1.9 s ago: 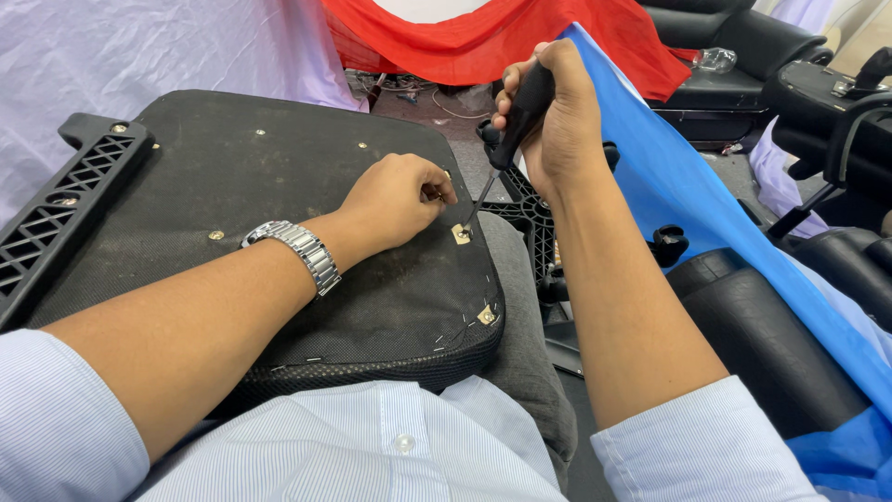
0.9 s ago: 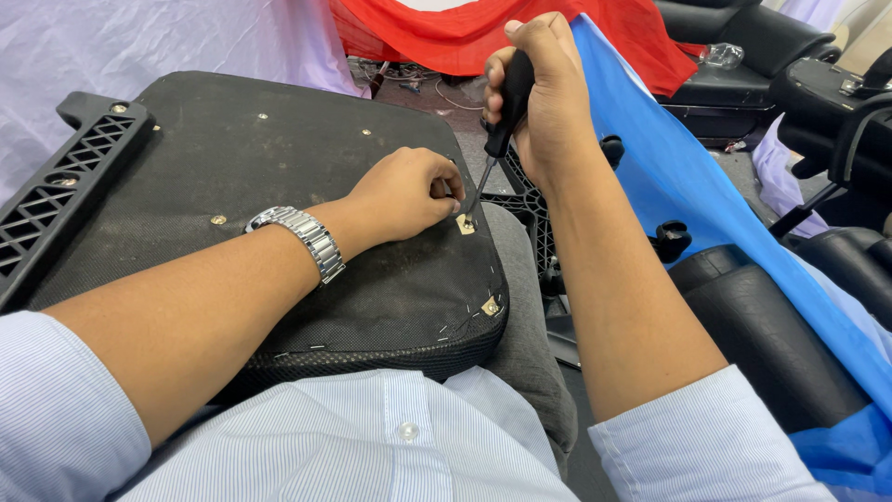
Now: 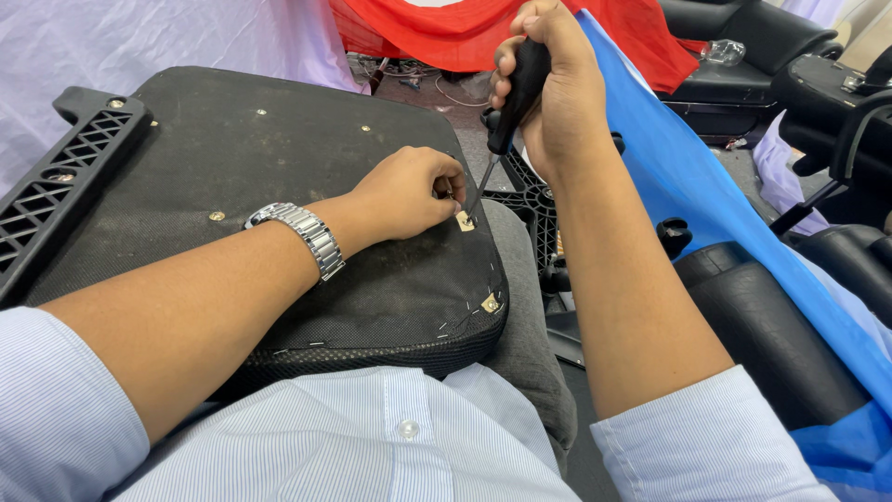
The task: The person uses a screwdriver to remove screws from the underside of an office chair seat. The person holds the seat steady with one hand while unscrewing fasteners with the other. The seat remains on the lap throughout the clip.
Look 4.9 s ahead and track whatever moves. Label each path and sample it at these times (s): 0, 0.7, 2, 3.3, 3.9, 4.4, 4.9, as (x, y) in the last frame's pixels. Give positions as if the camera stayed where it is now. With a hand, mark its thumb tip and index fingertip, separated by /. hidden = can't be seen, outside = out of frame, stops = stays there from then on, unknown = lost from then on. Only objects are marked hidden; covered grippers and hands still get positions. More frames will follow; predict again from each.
black-handled screwdriver: (509, 119) (509, 115) (496, 103) (493, 110) (502, 117) (503, 113) (492, 110)
left hand: (451, 206)/(453, 202) (450, 203)/(456, 198) (426, 195)/(430, 185) (434, 168)/(432, 162) (426, 166)/(425, 162) stops
right hand: (534, 21)/(523, 33) (536, 13)/(527, 33) (515, 7)/(506, 32) (521, 23)/(495, 57) (523, 24)/(520, 50) (524, 27)/(513, 53) (524, 28)/(491, 66)

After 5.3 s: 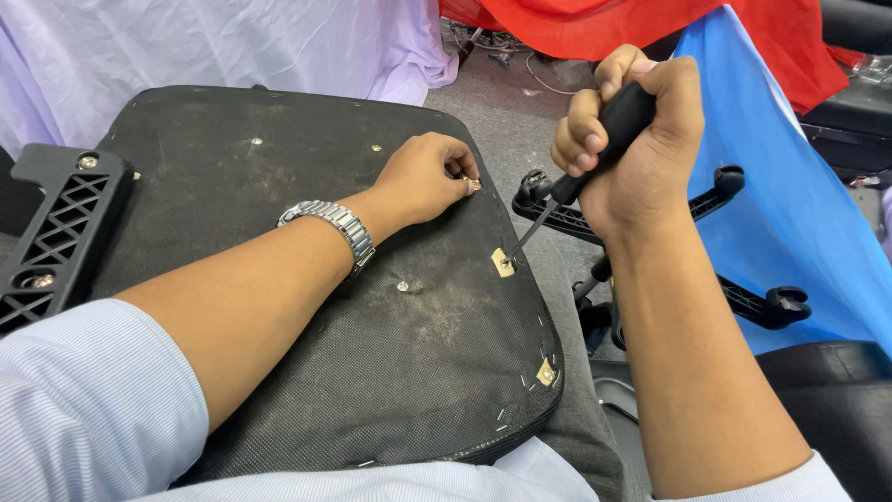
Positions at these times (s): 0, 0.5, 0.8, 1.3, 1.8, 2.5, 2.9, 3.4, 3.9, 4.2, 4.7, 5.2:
black-handled screwdriver: (587, 160) (591, 156) (580, 153) (559, 162) (564, 152) (607, 169) (606, 170) (603, 172) (599, 172) (597, 169) stops
left hand: (472, 187)/(471, 181) (486, 189)/(484, 183) (490, 192)/(489, 187) (497, 200)/(493, 192) (501, 208)/(499, 202) (503, 210)/(503, 202) (497, 210)/(498, 203) (494, 210)/(495, 202) (495, 212)/(496, 205) (494, 210)/(494, 203) (495, 209)/(495, 201) (494, 197)/(497, 188)
right hand: (650, 59)/(616, 91) (645, 41)/(605, 97) (637, 53)/(578, 106) (592, 51)/(568, 82) (615, 46)/(561, 98) (676, 70)/(643, 95) (660, 79)/(642, 102) (673, 76)/(645, 99) (680, 83)/(615, 101) (659, 81)/(647, 93) (666, 78)/(612, 103) (646, 82)/(615, 88)

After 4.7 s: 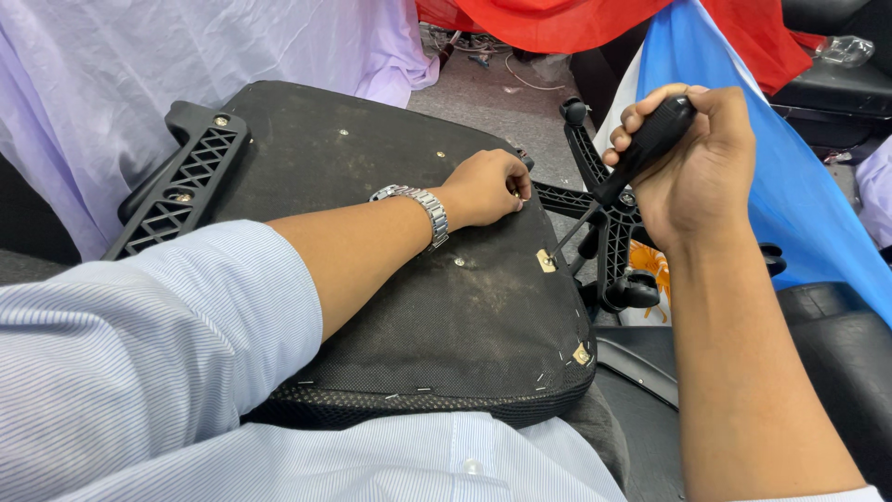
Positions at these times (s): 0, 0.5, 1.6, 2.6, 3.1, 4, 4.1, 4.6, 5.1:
black-handled screwdriver: (630, 165) (629, 166) (622, 168) (622, 166) (617, 160) (622, 169) (619, 169) (624, 166) (606, 169)
left hand: (525, 205)/(525, 197) (525, 193)/(527, 186) (526, 199)/(514, 190) (530, 203)/(508, 191) stops
right hand: (699, 89)/(650, 109) (681, 92)/(653, 96) (684, 90)/(661, 110) (670, 91)/(644, 113) (674, 82)/(640, 107) (689, 84)/(651, 116) (681, 83)/(646, 113) (698, 90)/(639, 113) (654, 85)/(631, 111)

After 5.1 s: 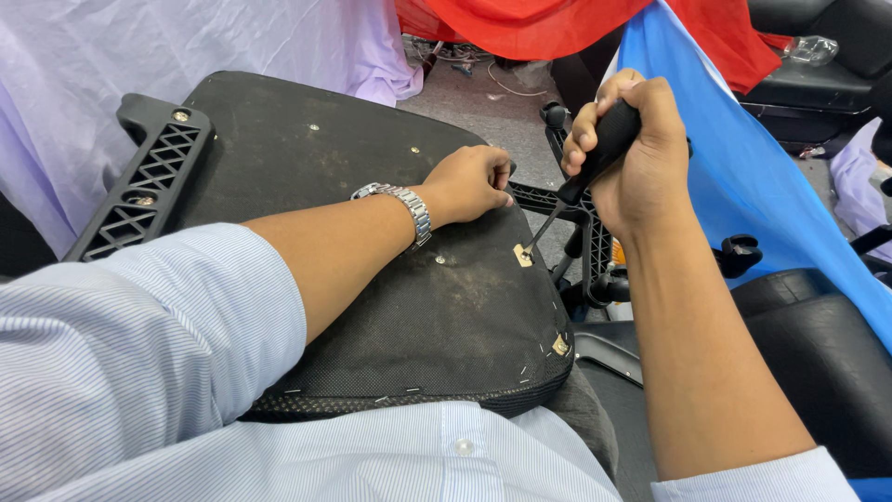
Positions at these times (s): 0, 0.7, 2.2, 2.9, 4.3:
right hand: (631, 84)/(609, 110) (603, 92)/(600, 105) (624, 80)/(616, 92) (633, 82)/(626, 103) (642, 87)/(612, 117)

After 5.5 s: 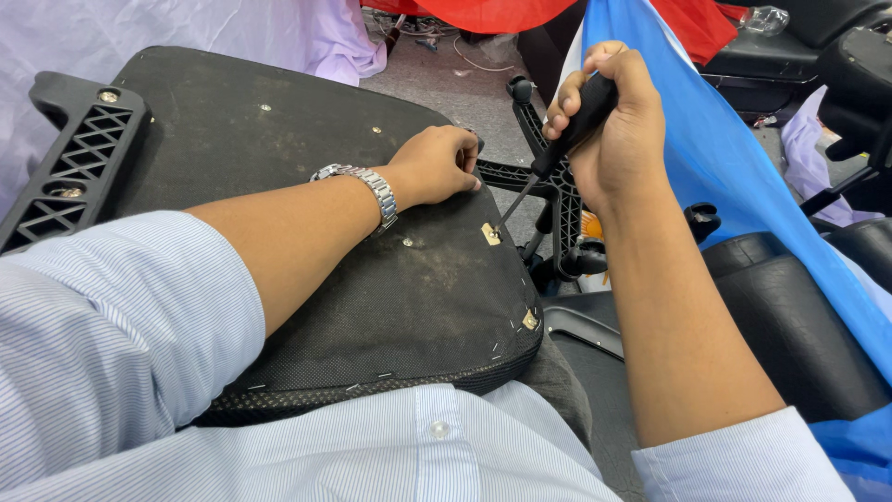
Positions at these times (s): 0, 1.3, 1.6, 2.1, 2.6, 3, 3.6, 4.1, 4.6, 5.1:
right hand: (606, 54)/(594, 66) (612, 47)/(575, 78) (599, 61)/(563, 87) (602, 57)/(590, 75) (608, 56)/(579, 81) (589, 53)/(571, 73) (629, 59)/(600, 88) (621, 51)/(591, 84) (613, 52)/(580, 83) (615, 51)/(570, 82)

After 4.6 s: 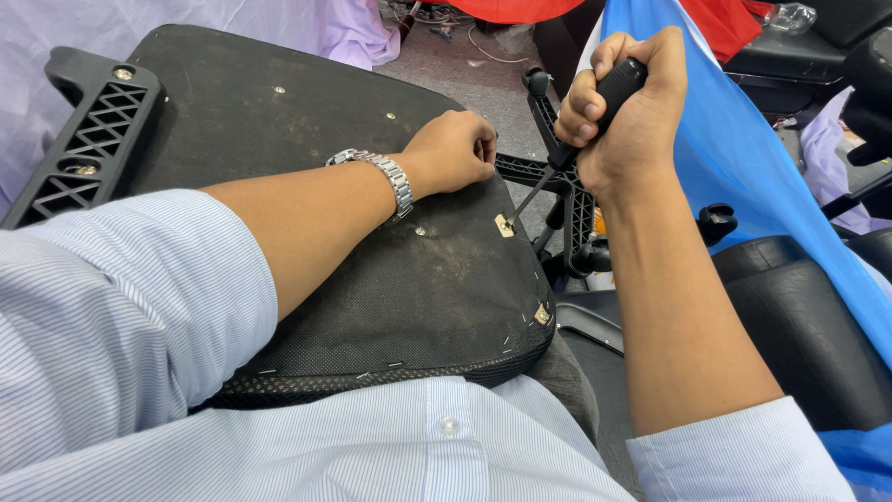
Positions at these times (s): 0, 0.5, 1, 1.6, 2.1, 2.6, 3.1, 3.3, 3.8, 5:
left hand: (488, 170)/(483, 169) (486, 171)/(480, 168) (487, 173)/(480, 170) (496, 173)/(490, 170) (496, 173)/(491, 170) (498, 174)/(493, 171) (495, 174)/(488, 171) (492, 175)/(486, 171) (489, 176)/(483, 172) (507, 185)/(499, 181)
right hand: (644, 42)/(608, 73) (647, 40)/(597, 73) (629, 27)/(598, 63) (614, 38)/(607, 63) (639, 39)/(587, 63) (614, 42)/(608, 53) (632, 42)/(626, 63) (634, 40)/(624, 54) (640, 47)/(613, 85) (616, 52)/(572, 84)

